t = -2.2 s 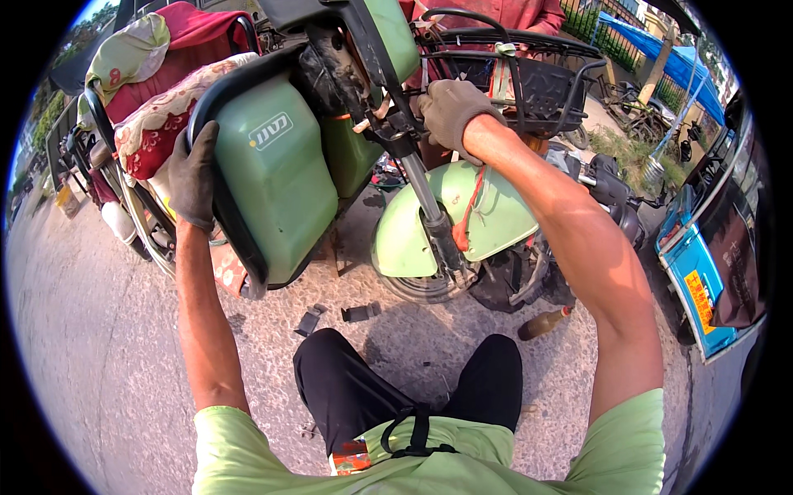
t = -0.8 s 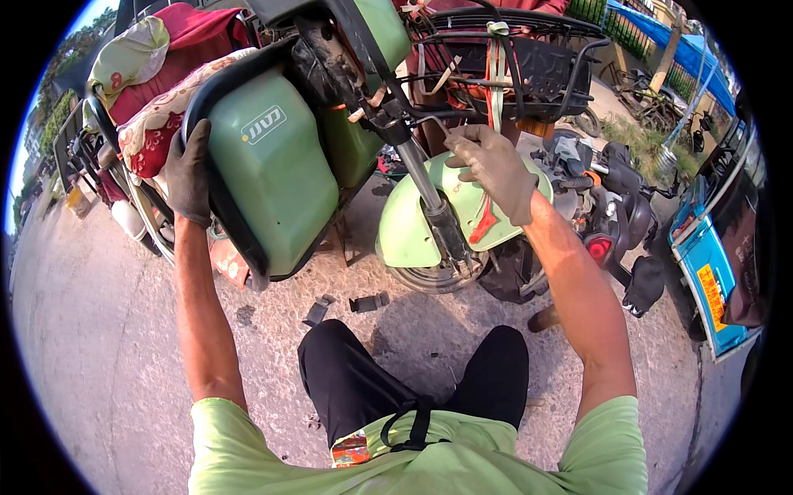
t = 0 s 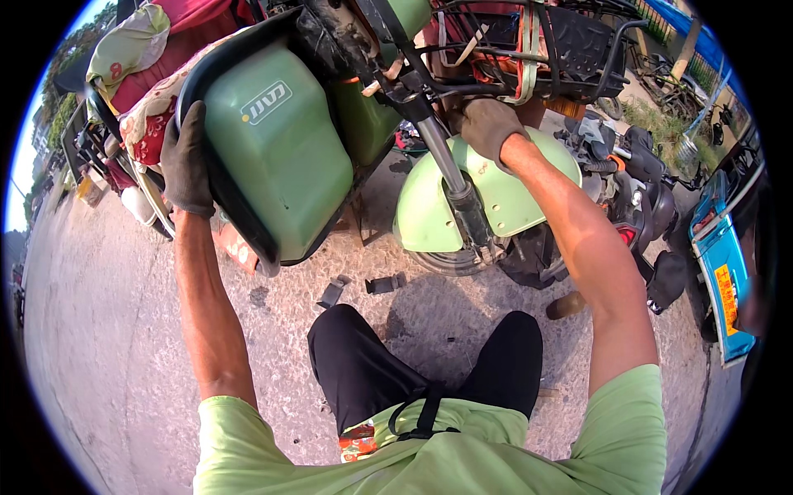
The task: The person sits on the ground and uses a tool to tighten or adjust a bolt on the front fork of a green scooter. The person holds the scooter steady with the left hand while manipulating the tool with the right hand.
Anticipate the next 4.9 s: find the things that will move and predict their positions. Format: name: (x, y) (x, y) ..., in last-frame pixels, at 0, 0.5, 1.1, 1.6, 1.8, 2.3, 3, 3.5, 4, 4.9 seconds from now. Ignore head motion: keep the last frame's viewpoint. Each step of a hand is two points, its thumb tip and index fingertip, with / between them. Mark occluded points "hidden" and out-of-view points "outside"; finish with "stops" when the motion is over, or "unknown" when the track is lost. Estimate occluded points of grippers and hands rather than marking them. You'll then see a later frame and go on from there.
L-shaped metal hex key: (444, 111) (447, 109) (456, 107) (463, 99) (456, 90) (448, 73) (444, 41) (465, 100) (463, 109) (477, 95)
right hand: (453, 116)/(466, 117) (459, 113)/(474, 118) (479, 120)/(466, 105) (468, 85)/(470, 71) (450, 71)/(460, 65) (458, 80)/(455, 62) (438, 57)/(462, 61) (486, 123)/(477, 106) (465, 122)/(473, 119) (484, 124)/(483, 100)

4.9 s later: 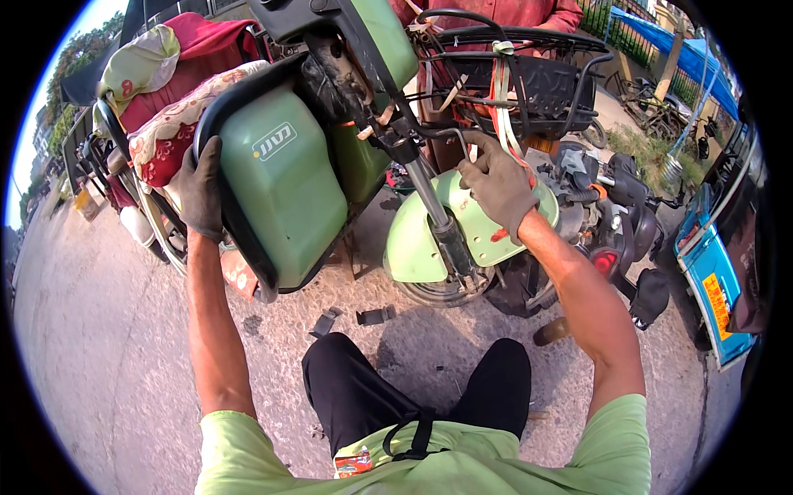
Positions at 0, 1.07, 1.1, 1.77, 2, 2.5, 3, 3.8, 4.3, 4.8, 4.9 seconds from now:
L-shaped metal hex key: (460, 137) (443, 134) (442, 133) (437, 126) (430, 77) (438, 140) (441, 140) (437, 151) (433, 160) (449, 138) (450, 137)
right hand: (465, 164)/(466, 141) (457, 128)/(457, 124) (455, 128)/(455, 126) (440, 119)/(446, 113) (449, 122)/(446, 113) (449, 141)/(459, 144) (462, 135)/(450, 146) (451, 165)/(451, 160) (448, 177)/(449, 172) (455, 153)/(456, 158) (453, 152)/(456, 158)

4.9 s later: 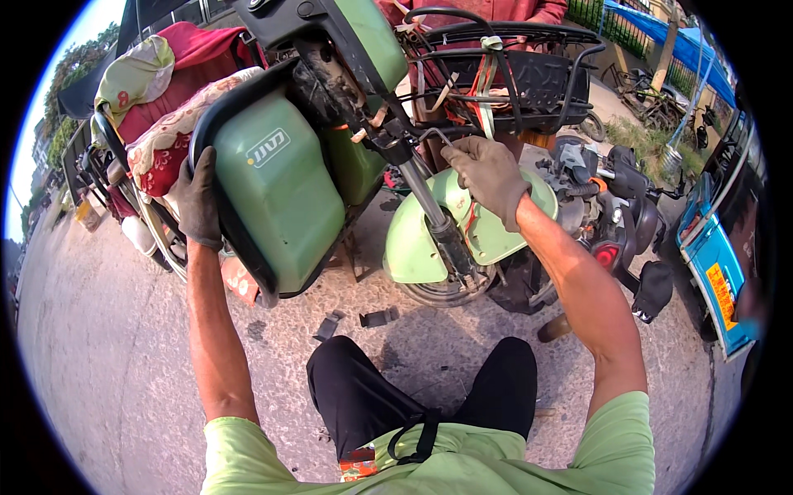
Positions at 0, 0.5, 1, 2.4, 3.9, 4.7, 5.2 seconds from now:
L-shaped metal hex key: (441, 136) (440, 139) (440, 137) (429, 131) (414, 83) (417, 77) (417, 140)
right hand: (445, 151)/(449, 156) (448, 153)/(447, 166) (446, 151)/(456, 168) (440, 118)/(432, 112) (415, 114)/(422, 113) (416, 118)/(431, 121) (426, 134)/(431, 133)

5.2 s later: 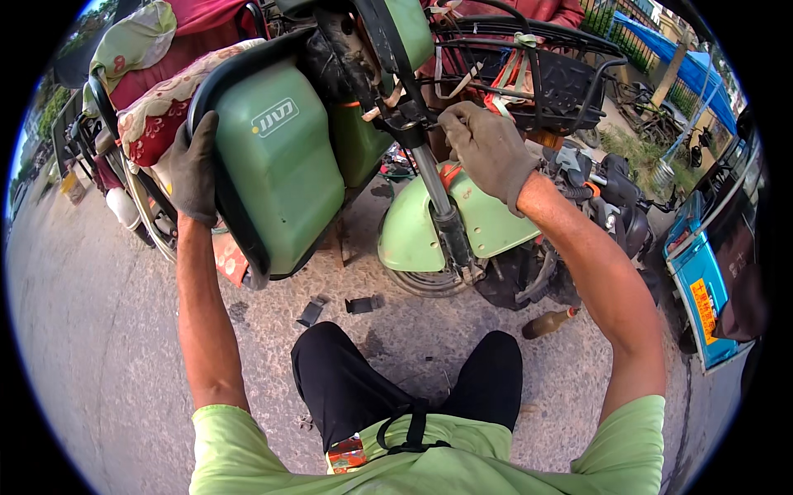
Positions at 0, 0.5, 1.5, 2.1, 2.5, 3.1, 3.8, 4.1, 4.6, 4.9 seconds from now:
L-shaped metal hex key: (434, 125) (436, 141) (443, 135) (423, 124) (423, 125) hidden hidden hidden (441, 174) (467, 187)
right hand: (446, 120)/(448, 120) (450, 166)/(447, 159) (459, 144)/(456, 129) (427, 122)/(421, 130) (428, 121)/(421, 125) (423, 124)/(416, 124) (427, 122)/(419, 126) (426, 121)/(418, 126) (461, 177)/(447, 168) (473, 206)/(460, 170)

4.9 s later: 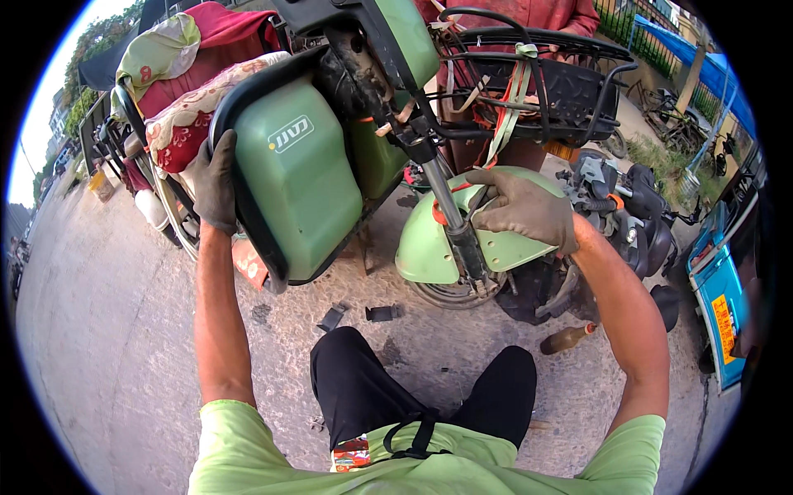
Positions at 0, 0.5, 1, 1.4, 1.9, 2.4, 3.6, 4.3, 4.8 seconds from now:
L-shaped metal hex key: (478, 202) (466, 137) (459, 112) (458, 102) (455, 101) (452, 106) (456, 153) hidden hidden
right hand: (482, 220)/(472, 185) (470, 129)/(478, 139) (459, 120)/(474, 127) (459, 122)/(470, 123) (458, 135)/(469, 129) (447, 122)/(449, 130) (462, 155)/(467, 150) (443, 129)/(442, 150) (439, 136)/(440, 143)

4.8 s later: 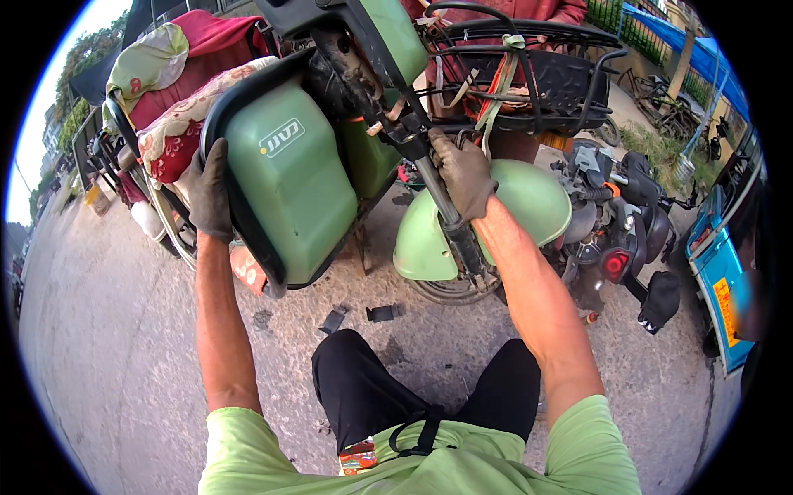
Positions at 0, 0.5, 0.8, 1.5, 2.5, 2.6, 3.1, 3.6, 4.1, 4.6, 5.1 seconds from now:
L-shaped metal hex key: hidden hidden hidden hidden hidden hidden hidden hidden hidden (443, 349) (465, 357)
left hand: (217, 141)/(227, 136) (217, 139)/(228, 141) (217, 139)/(228, 141) (218, 139)/(230, 141) (217, 140)/(229, 140) (218, 139)/(230, 140) (215, 141)/(226, 137) (206, 137)/(217, 127) (207, 139)/(219, 124) (205, 182)/(209, 167) (235, 222)/(230, 206)
right hand: (430, 132)/(431, 139) (431, 133)/(426, 141) (426, 134)/(426, 134) (427, 133)/(426, 137) (430, 132)/(424, 145) (431, 131)/(423, 144) (432, 134)/(428, 144) (433, 146)/(424, 158) (475, 147)/(466, 151) (437, 347)/(430, 353) (473, 347)/(467, 353)

